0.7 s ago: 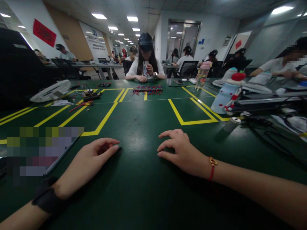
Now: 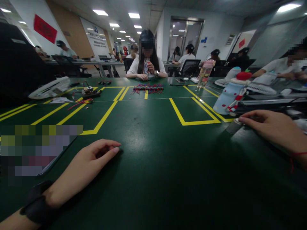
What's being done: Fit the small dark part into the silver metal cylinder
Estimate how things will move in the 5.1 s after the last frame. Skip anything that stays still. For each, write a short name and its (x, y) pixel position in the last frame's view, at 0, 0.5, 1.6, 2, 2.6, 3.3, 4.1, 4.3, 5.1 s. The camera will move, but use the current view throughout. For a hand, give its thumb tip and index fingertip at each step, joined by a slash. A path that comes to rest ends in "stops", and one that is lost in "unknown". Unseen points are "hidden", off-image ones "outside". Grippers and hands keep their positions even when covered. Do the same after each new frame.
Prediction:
silver metal cylinder: (235, 127) (235, 127) (193, 133) (162, 151) (164, 151) (182, 139) (238, 127) stops
small dark ring-shaped part: hidden hidden hidden (162, 146) (160, 152) (157, 159) hidden hidden hidden
left hand: (118, 150)/(119, 145) (118, 151)/(120, 145) (119, 151)/(121, 147) (129, 146)/(131, 142) (164, 144)/(167, 144) (146, 150)/(148, 148) (112, 144)/(117, 147) stops
right hand: (239, 120)/(242, 120) (239, 120)/(241, 119) (199, 136)/(198, 126) (165, 160)/(163, 140) (164, 161)/(162, 141) (184, 145)/(182, 130) (160, 161)/(158, 155) (210, 127)/(208, 124) (245, 120)/(246, 120)

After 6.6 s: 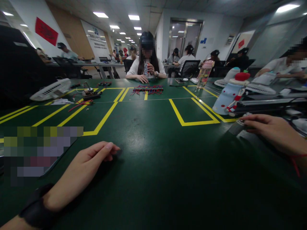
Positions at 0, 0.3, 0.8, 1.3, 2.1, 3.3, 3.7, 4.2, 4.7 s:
silver metal cylinder: (236, 127) (237, 127) (192, 135) (163, 151) (173, 145) (234, 130) stops
small dark ring-shaped part: hidden hidden hidden (163, 146) (157, 157) stops
left hand: (113, 145)/(118, 149) (112, 145)/(118, 150) (115, 146)/(119, 150) (150, 148)/(154, 143) (153, 153)/(153, 146) (109, 144)/(113, 145) stops
right hand: (244, 121)/(242, 120) (237, 127)/(244, 122) (196, 140)/(196, 128) (165, 163)/(166, 139) (175, 151)/(173, 136) (236, 120)/(235, 118) (240, 122)/(240, 122) (238, 123)/(240, 123) (235, 131)/(239, 123)

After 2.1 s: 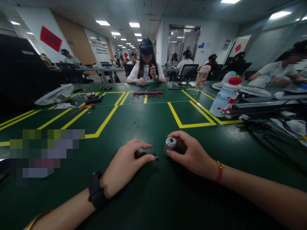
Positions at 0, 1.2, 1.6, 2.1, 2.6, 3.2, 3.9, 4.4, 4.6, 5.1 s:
silver metal cylinder: (170, 146) (230, 131) (230, 131) (230, 131) (229, 131) (163, 152) (161, 152) (168, 147) (204, 134) (234, 131)
left hand: (152, 153)/(152, 147) (111, 145)/(114, 147) (110, 144)/(114, 146) (111, 144)/(114, 147) (110, 146)/(113, 147) (115, 145)/(117, 149) (157, 144)/(159, 144) (149, 151)/(151, 147) (122, 144)/(124, 144) (115, 144)/(117, 146)
right hand: (172, 151)/(170, 138) (231, 121)/(230, 120) (235, 124)/(236, 124) (233, 125)/(235, 124) (230, 133)/(235, 125) (168, 159)/(165, 146) (163, 161)/(160, 143) (170, 154)/(168, 137) (203, 138)/(205, 127) (196, 146)/(195, 130)

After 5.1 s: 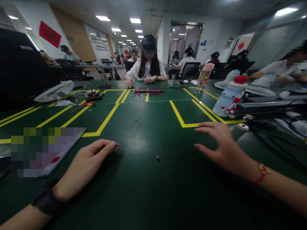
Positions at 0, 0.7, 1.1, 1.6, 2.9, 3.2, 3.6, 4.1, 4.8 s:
silver metal cylinder: (239, 131) (239, 131) (239, 131) (239, 131) (165, 152) (166, 152) (169, 151) (239, 130) (237, 131)
left hand: (117, 144)/(118, 145) (120, 146)/(121, 149) (120, 147)/(121, 149) (119, 148)/(121, 149) (166, 147)/(168, 146) (158, 143)/(159, 145) (155, 154)/(156, 150) (115, 144)/(118, 146) (115, 144)/(117, 147)
right hand: (200, 147)/(199, 130) (244, 122)/(245, 122) (242, 125)/(245, 124) (244, 127)/(245, 123) (167, 164)/(165, 144) (169, 162)/(164, 145) (172, 159)/(168, 139) (230, 133)/(241, 119) (217, 124)/(216, 120)

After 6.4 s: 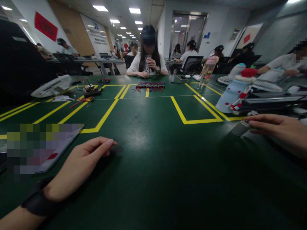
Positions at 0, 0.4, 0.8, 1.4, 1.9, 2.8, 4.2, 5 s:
silver metal cylinder: (241, 128) (241, 128) (238, 126) (162, 148) (166, 147) (238, 130) (238, 130) (234, 127)
small dark ring-shaped part: hidden hidden hidden (163, 142) (161, 146) (159, 152) hidden hidden
left hand: (114, 142)/(115, 144) (113, 142)/(115, 144) (116, 142)/(118, 145) (136, 144)/(138, 142) (157, 144)/(159, 144) (112, 141)/(114, 142) (116, 145)/(118, 148) (117, 145)/(119, 147)
right hand: (248, 123)/(248, 121) (245, 122)/(248, 123) (234, 131)/(241, 121) (164, 159)/(161, 139) (166, 157)/(163, 140) (226, 134)/(238, 116) (244, 124)/(245, 123) (232, 131)/(237, 122)

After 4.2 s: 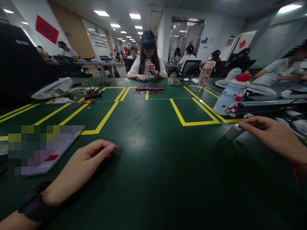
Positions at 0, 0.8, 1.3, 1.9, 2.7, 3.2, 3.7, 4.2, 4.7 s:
silver metal cylinder: (235, 132) (230, 129) (163, 150) (164, 148) (234, 128) (238, 129) stops
small dark ring-shaped part: hidden hidden (163, 144) (160, 148) (157, 154) (157, 154) hidden hidden hidden
left hand: (117, 146)/(118, 149) (117, 146)/(119, 149) (119, 146)/(120, 148) (157, 139)/(159, 141) (113, 142)/(115, 141) stops
right hand: (240, 125)/(241, 125) (229, 132)/(233, 124) (165, 157)/(162, 144) (165, 157)/(161, 140) (228, 130)/(232, 122) (173, 155)/(169, 138) (180, 157)/(173, 147) (192, 132)/(188, 129) (243, 122)/(243, 121)

